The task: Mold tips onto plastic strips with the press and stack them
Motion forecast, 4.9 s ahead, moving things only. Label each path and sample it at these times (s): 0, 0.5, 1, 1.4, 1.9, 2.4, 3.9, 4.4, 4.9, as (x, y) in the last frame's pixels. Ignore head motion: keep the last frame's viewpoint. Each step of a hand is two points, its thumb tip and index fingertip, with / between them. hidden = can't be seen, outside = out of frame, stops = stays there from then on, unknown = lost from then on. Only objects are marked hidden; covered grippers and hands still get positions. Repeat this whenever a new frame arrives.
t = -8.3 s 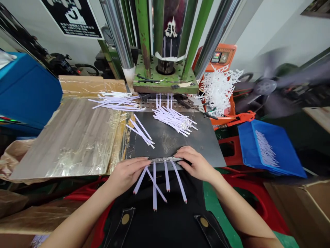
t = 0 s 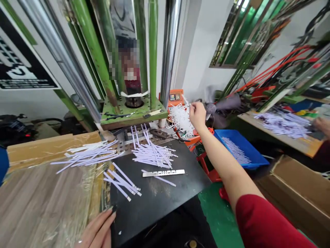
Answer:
slotted metal jig bar: (163, 173) (163, 173) (163, 173) (163, 173) (163, 173) (162, 174) (155, 197) stops
large bundle of lavender strips: (154, 154) (154, 154) (154, 154) (154, 154) (154, 154) (154, 154) (197, 139) (257, 153) (237, 145)
right hand: (190, 109)/(188, 109) (201, 171)/(201, 178) (194, 194)/(194, 201) (193, 194)/(194, 198) (175, 188)/(175, 185) (169, 182)/(172, 185) (198, 146)/(198, 138) (251, 149)/(252, 150) (229, 154)/(231, 154)

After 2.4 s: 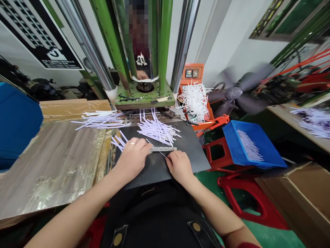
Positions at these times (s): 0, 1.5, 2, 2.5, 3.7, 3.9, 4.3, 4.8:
slotted metal jig bar: (161, 149) (152, 166) (152, 166) (152, 166) (152, 166) (152, 166) (152, 166) (155, 165)
large bundle of lavender strips: (158, 131) (204, 121) (274, 151) (252, 139) hidden hidden hidden hidden
small bunch of lavender strips: (120, 140) hidden hidden hidden (119, 147) (122, 140) (149, 144) (163, 160)
left hand: (147, 149)/(150, 147) (178, 181)/(187, 175) unknown
right hand: (167, 157)/(169, 160) (204, 129)/(206, 121) (268, 146)/(269, 147) (239, 147)/(241, 146) (144, 151)/(142, 152) (136, 152)/(142, 149) (148, 157)/(148, 156) (157, 164)/(155, 166)

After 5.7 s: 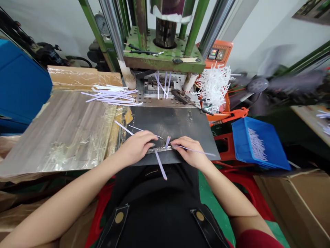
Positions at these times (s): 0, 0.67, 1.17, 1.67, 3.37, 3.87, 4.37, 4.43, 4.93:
small bunch of lavender strips: (163, 86) (163, 86) (163, 86) (163, 86) (163, 86) (160, 88) (157, 93) (157, 94) (160, 116)
small bunch of lavender strips: (168, 153) (168, 151) (170, 161) (168, 164) (163, 162) stops
single lavender strip: (142, 130) (142, 130) (146, 124) (122, 160) hidden hidden hidden hidden hidden
left hand: (153, 143)/(159, 141) (144, 141)/(148, 141) (155, 142)/(157, 144) (147, 150)/(147, 151) (149, 126)/(152, 124) (163, 80)/(164, 83) (162, 91)/(159, 93) (162, 93)/(159, 96) (157, 121)/(154, 123)
right hand: (175, 145)/(170, 146) (174, 150)/(170, 146) (175, 150)/(169, 146) (175, 150)/(170, 146) (183, 127)/(184, 127) unknown

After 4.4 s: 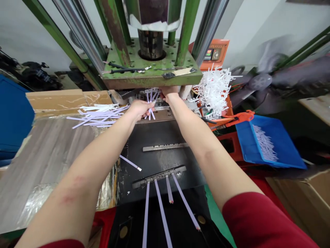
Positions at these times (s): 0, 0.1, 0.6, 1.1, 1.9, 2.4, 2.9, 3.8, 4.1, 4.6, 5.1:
slotted metal jig bar: (159, 176) (159, 176) (159, 176) (159, 176) (158, 175) (156, 130) (155, 100) (155, 100) (155, 100) hidden hidden
small bunch of lavender strips: (151, 107) (151, 108) (157, 135) (157, 137) (153, 144) stops
small bunch of lavender strips: (166, 201) (166, 201) (166, 201) (166, 201) (165, 202) (159, 142) (155, 108) (156, 111) stops
white plastic runner scrap: hidden hidden (219, 107) (225, 55) hidden hidden hidden hidden hidden hidden hidden
left hand: (156, 103)/(154, 107) (156, 106)/(154, 110) (154, 142)/(151, 143) (155, 134)/(154, 137) (139, 183)/(139, 178) unknown
right hand: (154, 81)/(159, 88) (157, 87)/(160, 92) (222, 109)/(223, 110) (235, 59)/(234, 62) (181, 169)/(176, 166) unknown

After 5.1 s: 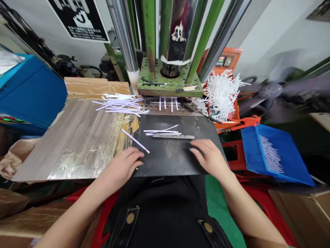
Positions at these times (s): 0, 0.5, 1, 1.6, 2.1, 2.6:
slotted metal jig bar: (173, 136) (172, 154) (162, 156) (173, 154) (178, 157) (173, 157)
single lavender strip: (136, 141) (124, 142) (122, 138) (146, 165) (168, 166) (183, 175)
left hand: (140, 162)/(143, 160) (135, 157)/(141, 156) (129, 160)/(129, 157) (161, 157)/(164, 157) (172, 158)/(172, 159) (163, 162)/(168, 157)
right hand: (191, 152)/(187, 147) (192, 154)/(188, 153) (158, 147)/(153, 143) (182, 154)/(178, 152) (179, 158)/(176, 155) (174, 141)/(171, 131)

